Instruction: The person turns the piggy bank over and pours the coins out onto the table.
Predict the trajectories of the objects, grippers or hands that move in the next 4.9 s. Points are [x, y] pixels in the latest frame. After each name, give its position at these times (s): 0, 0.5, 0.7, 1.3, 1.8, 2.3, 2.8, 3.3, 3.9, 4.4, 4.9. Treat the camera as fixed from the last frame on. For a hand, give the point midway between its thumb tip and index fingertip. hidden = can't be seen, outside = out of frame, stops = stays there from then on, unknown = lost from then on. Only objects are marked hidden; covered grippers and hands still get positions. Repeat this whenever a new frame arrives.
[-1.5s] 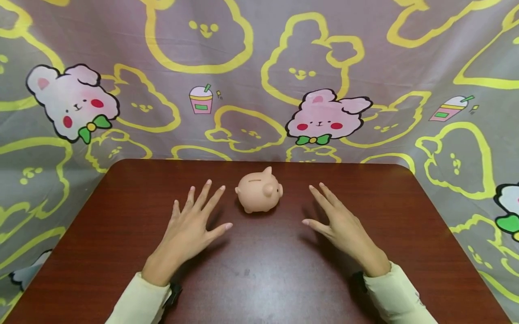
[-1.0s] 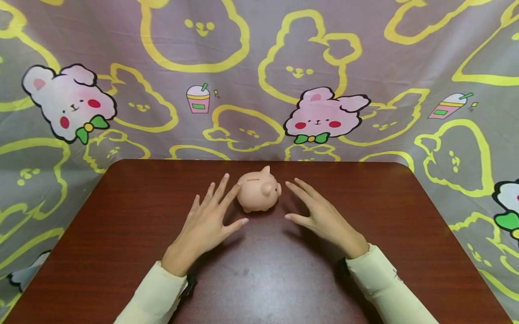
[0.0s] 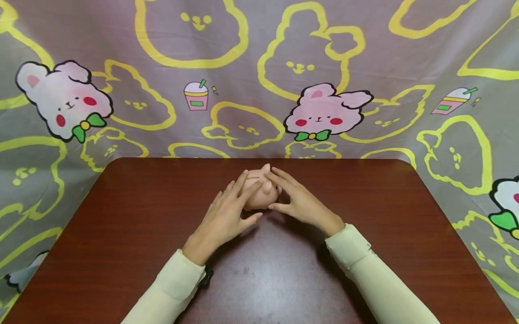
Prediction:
pink piggy bank: [260, 189] [261, 190] [261, 191] [261, 193] [261, 194] [260, 195] [260, 198] [263, 199] [266, 201] stops
left hand: [260, 199] [260, 201] [260, 202] [260, 204] [258, 202] [259, 203] [256, 202] [256, 200] [257, 200] [260, 204] [265, 214]
right hand: [267, 190] [267, 192] [266, 192] [264, 194] [262, 192] [260, 191] [262, 201] [268, 202] [270, 200] [269, 196] [271, 192]

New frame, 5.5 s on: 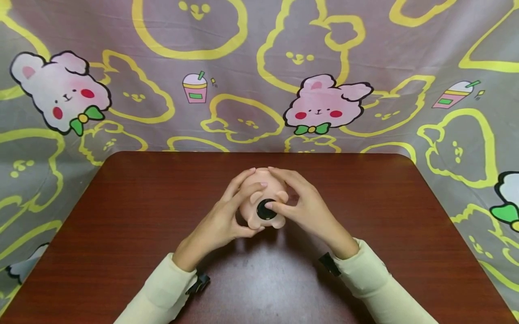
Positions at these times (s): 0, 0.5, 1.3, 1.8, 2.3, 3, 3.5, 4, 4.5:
round black stopper: [267, 209] [261, 200] [264, 202] [266, 205] [266, 205] [267, 206] [267, 205] [266, 205] [288, 214]
right hand: [267, 187] [266, 198] [264, 205] [265, 208] [264, 209] [265, 210] [267, 208] stops

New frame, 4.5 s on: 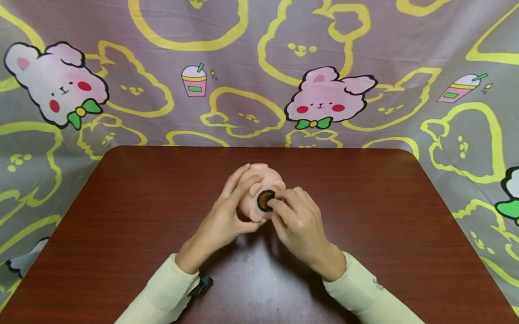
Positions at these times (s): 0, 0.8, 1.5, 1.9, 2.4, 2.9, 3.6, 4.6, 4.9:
pink piggy bank: [260, 191] [256, 188] [253, 187] [252, 188] [251, 188] [253, 189] [259, 195] [268, 203] [268, 203]
round black stopper: [290, 211] [322, 225] [358, 241] [363, 246] [366, 247] hidden hidden hidden hidden
left hand: [263, 201] [258, 195] [255, 192] [253, 193] [253, 193] [254, 194] [259, 206] [266, 216] [265, 217]
right hand: [270, 204] [325, 229] [363, 241] [368, 247] [370, 246] [353, 234] [291, 197] [275, 192] [275, 192]

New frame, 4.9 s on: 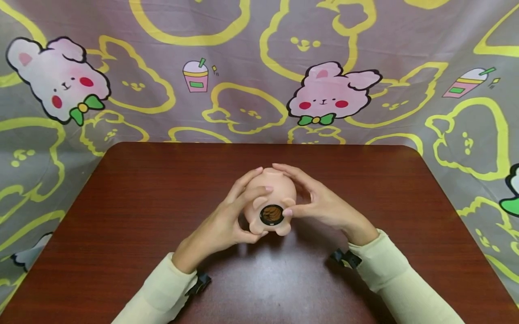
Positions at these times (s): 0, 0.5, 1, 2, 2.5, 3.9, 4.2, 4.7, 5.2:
left hand: [267, 214] [265, 204] [265, 195] [266, 208] [265, 210] [257, 203] [258, 204] stops
right hand: [277, 189] [278, 186] [273, 196] [271, 195] [269, 198] [269, 201] [269, 201] [271, 203] [270, 206]

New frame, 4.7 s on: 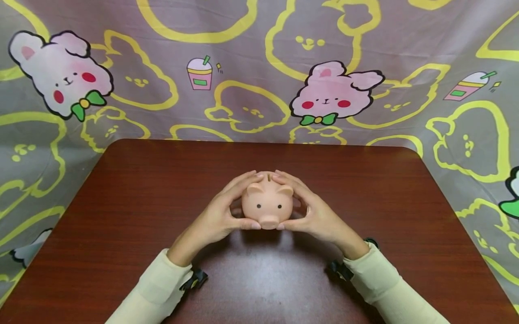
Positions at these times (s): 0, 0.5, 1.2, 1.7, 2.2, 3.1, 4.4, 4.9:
pink piggy bank: [267, 201] [267, 199] [267, 195] [269, 197] [271, 197] [271, 194] [261, 191] [263, 198]
left hand: [262, 201] [264, 203] [267, 209] [270, 217] [265, 206] [266, 193] [254, 185] [258, 186]
right hand: [273, 202] [273, 204] [275, 202] [278, 208] [280, 199] [283, 188] [273, 180] [272, 186]

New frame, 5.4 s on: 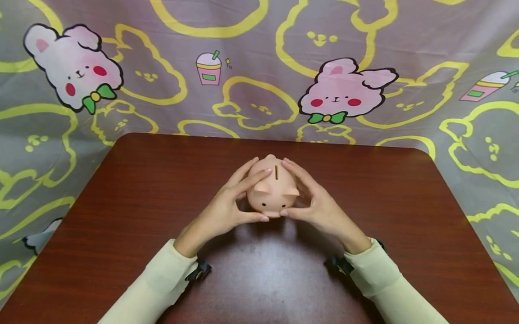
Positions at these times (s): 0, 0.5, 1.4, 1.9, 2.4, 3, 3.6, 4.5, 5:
pink piggy bank: [272, 187] [277, 169] [279, 173] [278, 168] [278, 166] [282, 163] [282, 169] [280, 168] [284, 173]
left hand: [269, 196] [273, 180] [270, 161] [270, 170] [270, 174] [270, 171] [270, 158] [281, 165] [287, 175]
right hand: [280, 187] [286, 176] [289, 161] [286, 167] [287, 171] [293, 167] [290, 154] [293, 164] [293, 169]

